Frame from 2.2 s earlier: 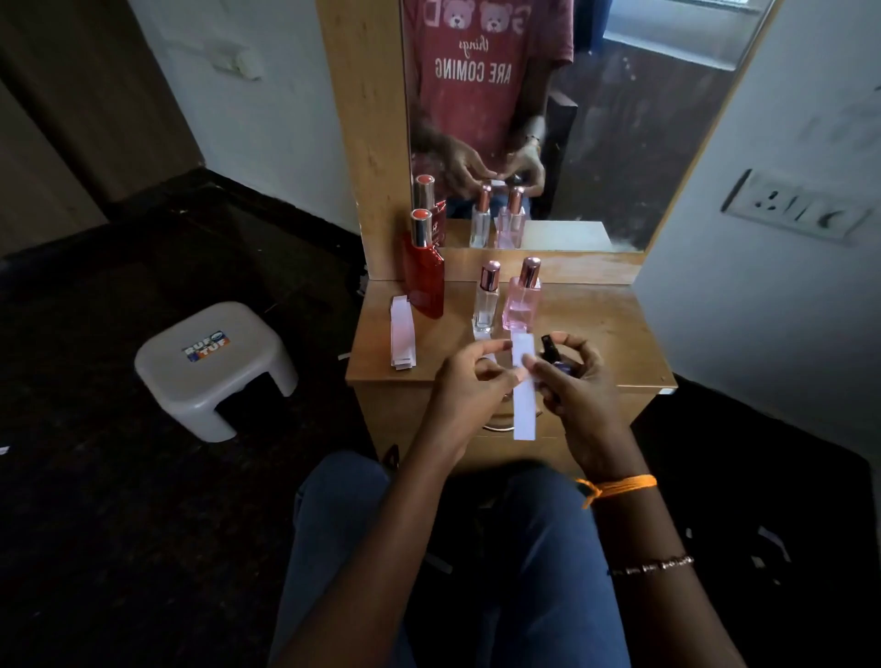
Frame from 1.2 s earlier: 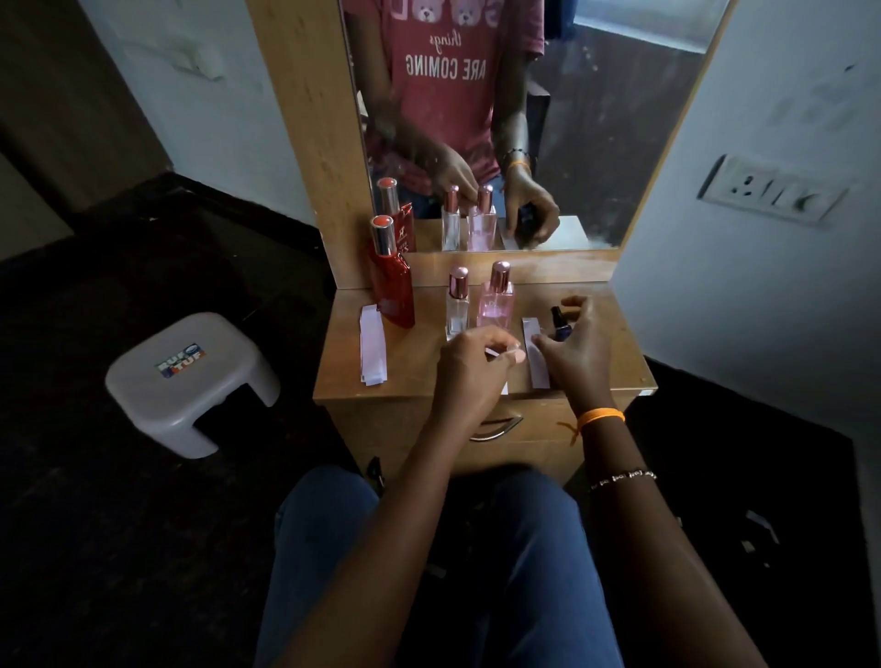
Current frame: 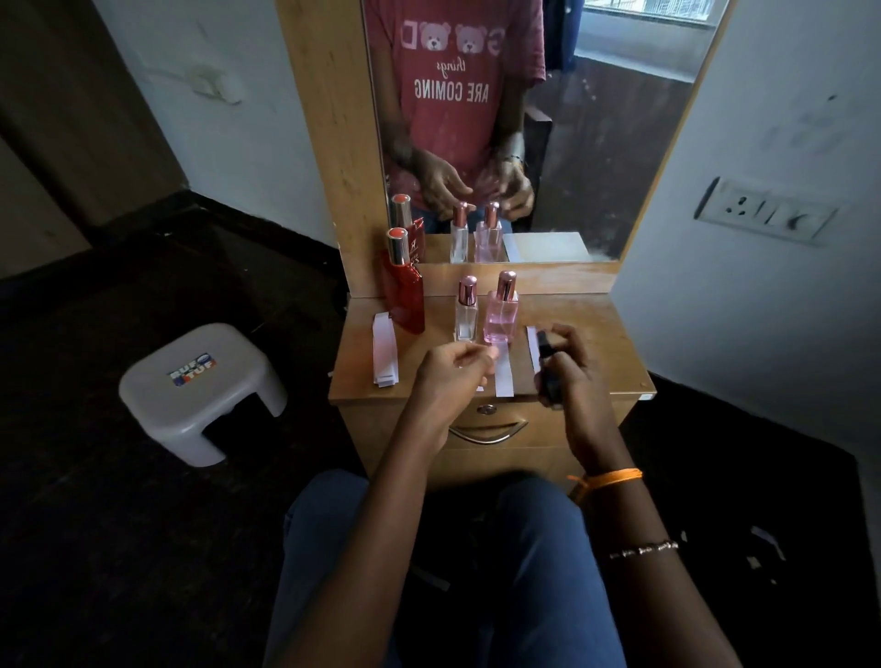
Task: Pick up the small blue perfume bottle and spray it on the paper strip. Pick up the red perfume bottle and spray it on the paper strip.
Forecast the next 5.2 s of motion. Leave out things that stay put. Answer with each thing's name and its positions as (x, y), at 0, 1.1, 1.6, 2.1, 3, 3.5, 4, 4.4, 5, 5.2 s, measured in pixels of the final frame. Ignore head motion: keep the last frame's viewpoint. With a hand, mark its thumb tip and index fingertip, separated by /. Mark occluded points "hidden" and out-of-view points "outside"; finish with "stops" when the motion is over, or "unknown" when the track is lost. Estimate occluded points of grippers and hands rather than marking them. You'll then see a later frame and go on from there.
small blue perfume bottle: (549, 375) (539, 310) stops
red perfume bottle: (405, 296) (405, 296) (405, 296) (405, 296) (405, 296) (405, 296) (396, 284) (405, 280) (470, 354) (452, 376)
silver cap with red top: (398, 247) (398, 247) (398, 247) (398, 247) (398, 247) (398, 247) (399, 245) (400, 234) (475, 294) (466, 305)
white paper strip: hidden hidden hidden (377, 333) (377, 332) (398, 349) (386, 357) (395, 355) (425, 371) (422, 368)
left hand: (494, 345)/(502, 350) (485, 359)/(496, 356) (378, 375)/(375, 356) (380, 381)/(379, 356) (387, 378)/(374, 355) (386, 337)/(384, 323) (387, 339)/(384, 344) (387, 348)/(385, 338) (417, 337)/(419, 334) (442, 311)/(464, 318)
right hand: (544, 353)/(535, 327) (548, 323)/(565, 275) (407, 352)/(402, 347) (384, 352)/(396, 346) (401, 345)/(392, 345) (406, 365)/(413, 354) (416, 269)/(424, 228) (408, 267)/(430, 228) (470, 338)/(500, 294) (458, 352)/(486, 313)

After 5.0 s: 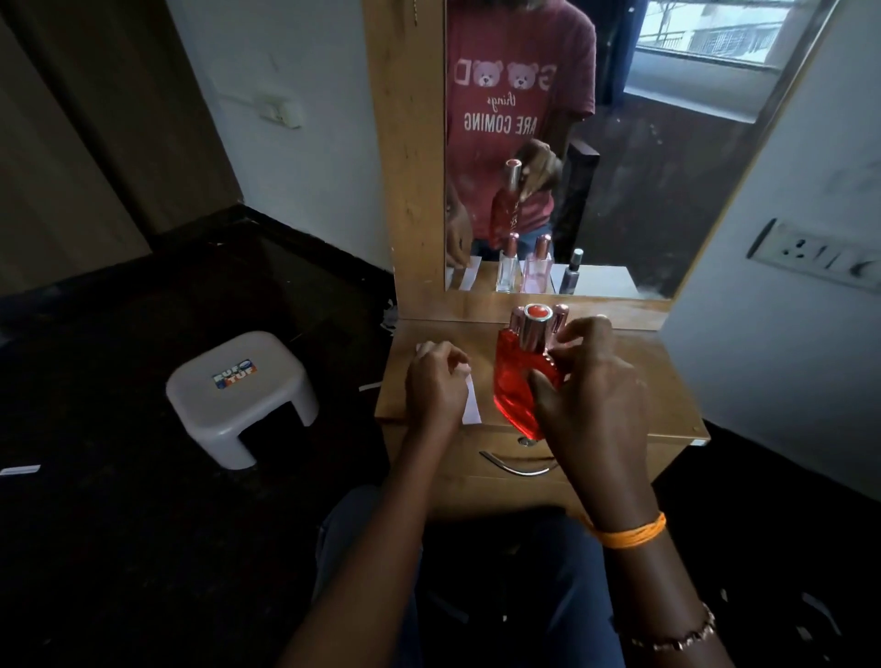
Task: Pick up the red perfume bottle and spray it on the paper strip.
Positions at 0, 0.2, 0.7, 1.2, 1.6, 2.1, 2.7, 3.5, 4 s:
red perfume bottle: (523, 386) (502, 406) (519, 430) (525, 443) (534, 444) (532, 445) (536, 448) (550, 462) (539, 437)
silver cap with red top: (535, 328) (525, 337) (547, 375) (626, 377) (619, 395) stops
white paper strip: (469, 397) (469, 394) (468, 383) (468, 383) (468, 383) (469, 387) (470, 391) (496, 422) (491, 432)
left hand: (464, 363)/(466, 359) (499, 341)/(520, 349) (546, 388)/(531, 385) (532, 412)/(530, 402) (543, 421)/(541, 404) (481, 351)/(480, 343) (461, 365)/(459, 351) (494, 380)/(501, 367) (499, 392)/(504, 369)
right hand: (526, 370)/(560, 329) (513, 383)/(544, 346) (556, 306)/(564, 320) (612, 373)/(634, 339) (601, 390)/(638, 359) (520, 435)/(533, 364) (519, 430)/(545, 365) (547, 432)/(547, 370) (504, 429)/(517, 357)

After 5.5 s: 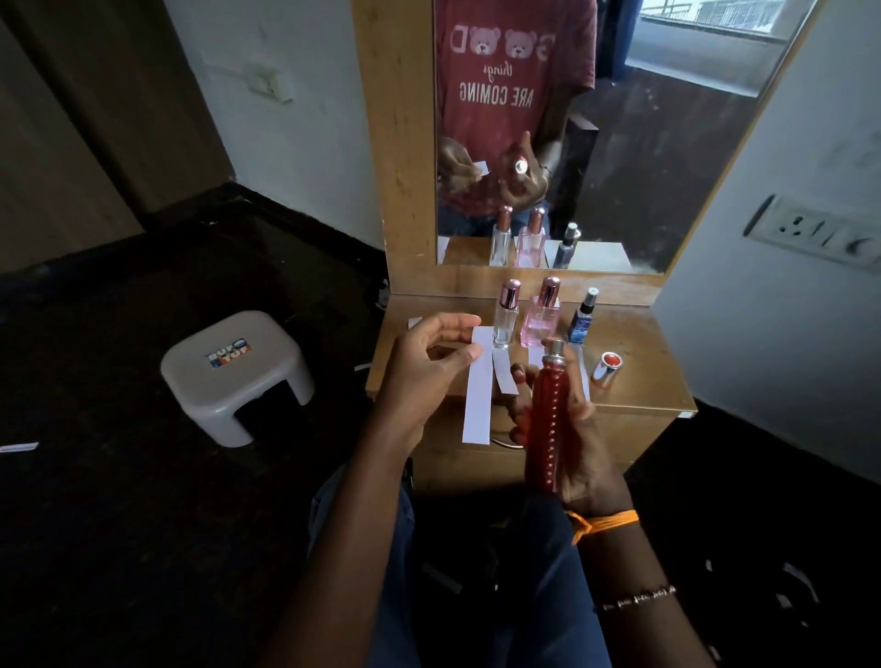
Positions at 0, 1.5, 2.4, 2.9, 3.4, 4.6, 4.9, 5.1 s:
red perfume bottle: (548, 427) (549, 430) (516, 391) (529, 380) (517, 405) (522, 395) (512, 398) (512, 405)
silver cap with red top: (607, 368) (607, 368) (607, 368) (607, 368) (607, 368) (575, 328) (558, 320) (541, 343)
white paper strip: (479, 386) (478, 387) (484, 394) (476, 386) (476, 361) (480, 354) stops
left hand: (479, 345)/(482, 317) (483, 345)/(486, 315) (491, 358)/(485, 327) (478, 354)/(471, 328) (470, 341)/(466, 318) (529, 364)/(525, 349) (517, 369)/(517, 354) (517, 382)/(520, 366)
right hand: (576, 404)/(527, 350) (554, 403)/(535, 338) (493, 410)/(495, 332) (504, 400)/(518, 321) (488, 428)/(503, 349) (579, 321)/(574, 295) (566, 313)/(556, 286) (548, 344)/(532, 306)

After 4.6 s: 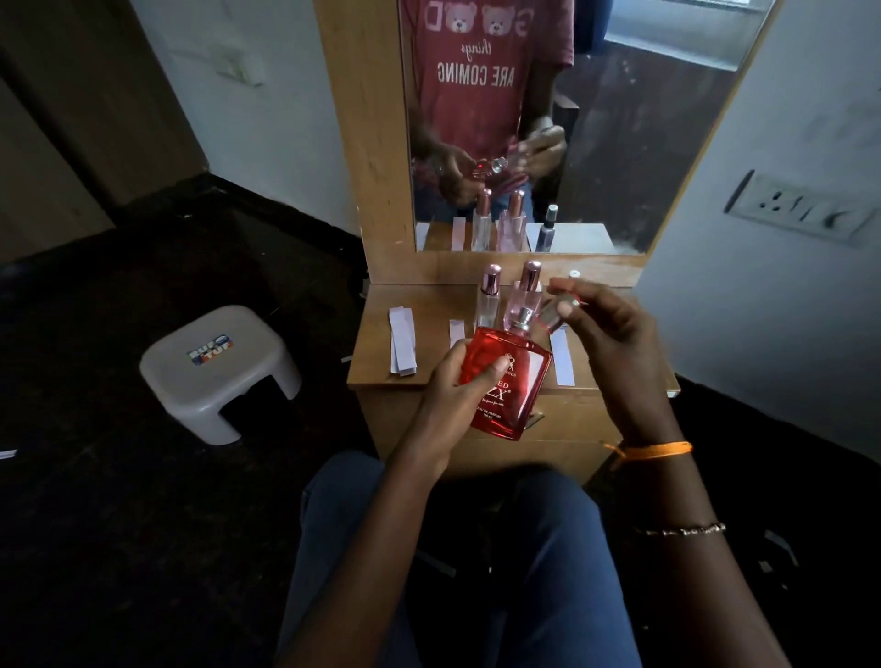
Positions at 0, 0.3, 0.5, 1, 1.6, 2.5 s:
red perfume bottle: (504, 383) (494, 386) (495, 394) (490, 389) (440, 299) (452, 292)
silver cap with red top: (555, 313) (538, 305) (521, 329) (508, 321) (434, 253) (455, 253)
left hand: (510, 351)/(506, 335) (498, 357)/(498, 342) (498, 370)/(501, 354) (498, 371)/(487, 350) (459, 290)/(436, 287) (467, 303)/(438, 280)
right hand: (560, 305)/(554, 279) (546, 298)/(535, 270) (529, 330)/(511, 292) (491, 330)/(500, 300) (524, 339)/(514, 334) (526, 358)/(505, 347)

